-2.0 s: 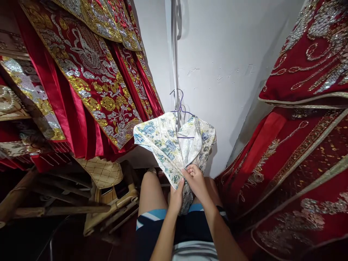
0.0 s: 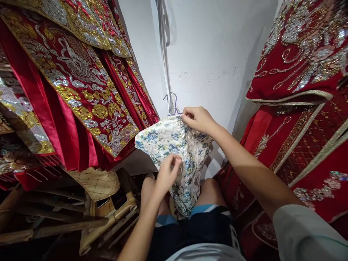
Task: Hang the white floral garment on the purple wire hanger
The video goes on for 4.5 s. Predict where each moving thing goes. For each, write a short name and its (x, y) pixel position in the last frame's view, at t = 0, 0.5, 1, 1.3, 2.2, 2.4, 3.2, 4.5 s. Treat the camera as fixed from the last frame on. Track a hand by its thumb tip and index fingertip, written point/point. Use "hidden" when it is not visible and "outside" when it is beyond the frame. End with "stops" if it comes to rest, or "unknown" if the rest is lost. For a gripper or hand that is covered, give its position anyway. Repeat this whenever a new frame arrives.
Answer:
white floral garment: (176, 154) (174, 161) (175, 158) (184, 171) (188, 173) (178, 166) (174, 165) (183, 155)
purple wire hanger: (173, 112) (173, 112) (173, 112) (173, 112) (173, 112) (169, 122) (179, 125) (174, 117)
left hand: (181, 159)/(182, 161) (167, 108)/(169, 112) (142, 156)/(143, 163) (160, 155)/(161, 157) (167, 188)/(162, 197) (155, 174)/(145, 184) (153, 132)/(155, 134) (150, 127)/(146, 134)
right hand: (184, 117)/(185, 121) (180, 134)/(181, 138) (187, 157)/(188, 161) (201, 165)/(203, 171) (197, 136)/(191, 130) (185, 130)/(182, 131) (189, 142)/(190, 145) (212, 127)/(203, 138)

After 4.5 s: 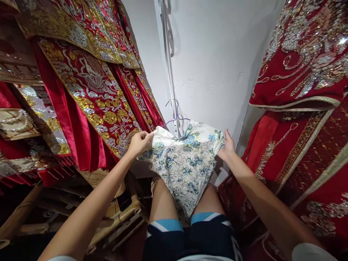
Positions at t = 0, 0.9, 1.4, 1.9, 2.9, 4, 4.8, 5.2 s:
white floral garment: (185, 161) (178, 169) (173, 174) (172, 168) (176, 158) (175, 158) (174, 158) (175, 161)
purple wire hanger: (177, 123) hidden hidden (174, 131) stops
right hand: (215, 134)/(205, 144) (262, 180)/(239, 173) (212, 170)/(201, 173) (187, 177)/(191, 189) (185, 184)/(189, 193) (184, 173)/(184, 182) (183, 157)/(182, 165) (188, 145)/(188, 152)

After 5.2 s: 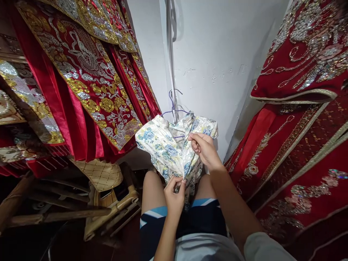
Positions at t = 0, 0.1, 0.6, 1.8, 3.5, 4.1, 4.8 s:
white floral garment: (175, 150) (175, 150) (176, 148) (174, 150) (181, 155) (174, 146) (188, 169)
left hand: (185, 180)/(185, 182) (186, 180)/(186, 181) (188, 180)/(188, 182) (186, 181)/(186, 184) (181, 120)/(181, 124) (124, 119)/(128, 124) (164, 149)/(167, 152)
right hand: (190, 134)/(189, 141) (188, 139)/(188, 145) (184, 155)/(185, 156) (185, 140)/(185, 142) (187, 126)/(184, 124) (184, 143)/(182, 144) (205, 154)/(201, 155)

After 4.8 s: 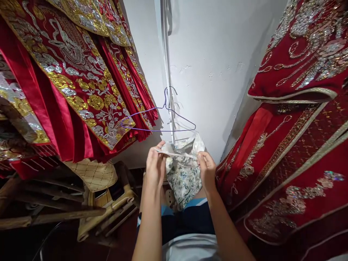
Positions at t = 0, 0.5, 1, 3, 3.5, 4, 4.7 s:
white floral garment: (183, 170) (175, 193) (167, 162) (177, 147) (139, 194) (174, 155) hidden
purple wire hanger: (161, 119) (161, 119) (161, 119) (169, 109) (113, 147) (169, 106) (170, 116)
left hand: (157, 150)/(161, 152) (172, 155)/(177, 158) (140, 165)/(135, 171) (140, 127)/(140, 125) (122, 116)/(139, 128) (135, 135)/(151, 135) unknown
right hand: (200, 154)/(196, 156) (175, 191)/(169, 177) (182, 128)/(177, 126) (215, 104)/(206, 106) (175, 140)/(170, 130) (224, 108)/(222, 114) (208, 152)/(205, 154)

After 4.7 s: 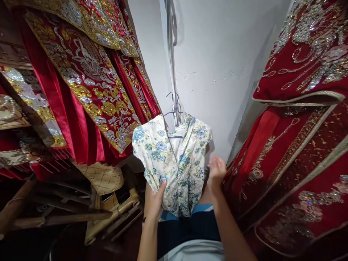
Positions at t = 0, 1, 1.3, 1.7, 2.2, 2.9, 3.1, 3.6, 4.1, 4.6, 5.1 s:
white floral garment: hidden (168, 157) (169, 156) (172, 152) (175, 151) (182, 156) (182, 158) (176, 150) (189, 161) (188, 197) (190, 176)
right hand: (214, 156)/(211, 157) (182, 168)/(184, 175) (187, 169)/(190, 177) (184, 180)/(183, 187) (185, 158)/(184, 163) (179, 125)/(178, 130) (181, 124)/(181, 129) (185, 153)/(187, 159) (199, 166)/(204, 176) (179, 183)/(176, 174) (198, 164)/(195, 160)

